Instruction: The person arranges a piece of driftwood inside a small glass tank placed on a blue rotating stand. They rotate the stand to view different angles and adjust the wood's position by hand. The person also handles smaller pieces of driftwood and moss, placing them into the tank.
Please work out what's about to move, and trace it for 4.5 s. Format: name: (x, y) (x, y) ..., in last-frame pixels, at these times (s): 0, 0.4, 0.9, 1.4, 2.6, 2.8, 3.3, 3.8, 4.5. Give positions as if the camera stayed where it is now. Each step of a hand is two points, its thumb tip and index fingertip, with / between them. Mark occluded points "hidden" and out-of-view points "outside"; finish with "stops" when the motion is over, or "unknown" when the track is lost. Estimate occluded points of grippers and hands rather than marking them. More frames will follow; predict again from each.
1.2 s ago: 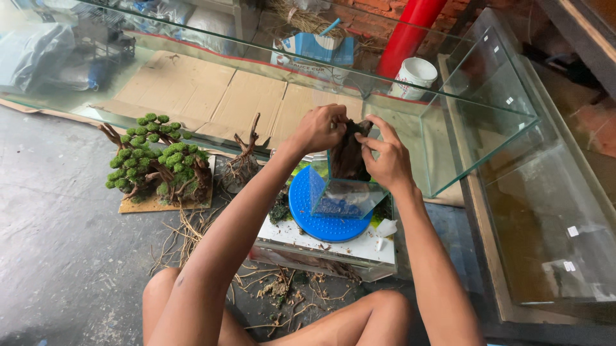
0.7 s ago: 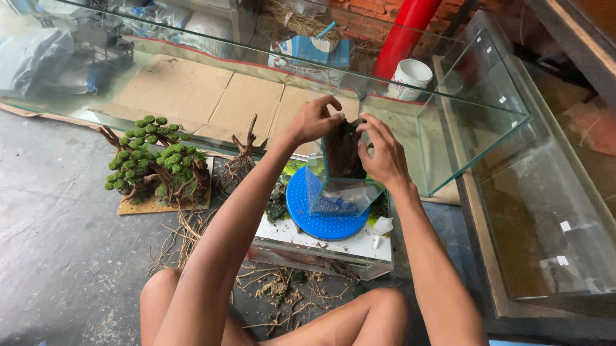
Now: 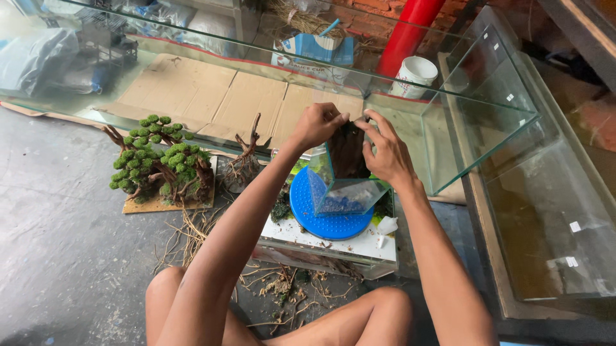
left hand: (354, 120)/(346, 123) (351, 127)/(348, 122) (351, 119)/(345, 123) (349, 118)/(346, 121) (273, 288)/(271, 279) (274, 287)/(274, 274) (275, 287)/(279, 283) (300, 306)/(297, 303) (295, 306)/(296, 308)
right hand: (369, 147)/(357, 131) (371, 146)/(357, 142) (384, 141)/(380, 128) (387, 142)/(382, 140) (333, 263)/(330, 259) (315, 292)/(310, 284) (304, 297)/(301, 296) (303, 287)/(304, 296) (325, 280)/(323, 280)

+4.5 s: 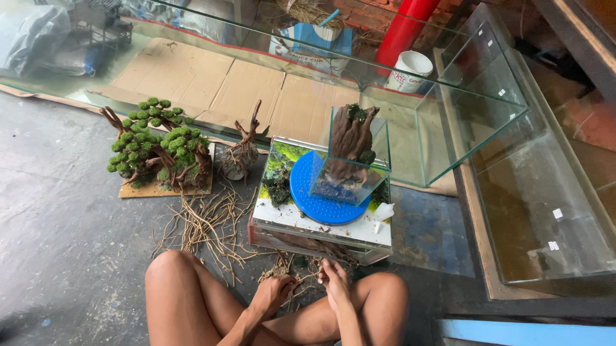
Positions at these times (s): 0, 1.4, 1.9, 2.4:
thin tan twig: (310, 276) (351, 139) (336, 152) (332, 156)
right hand: (324, 265)/(322, 265) (362, 120)/(368, 118) (336, 138)/(339, 144) (336, 144)/(339, 148)

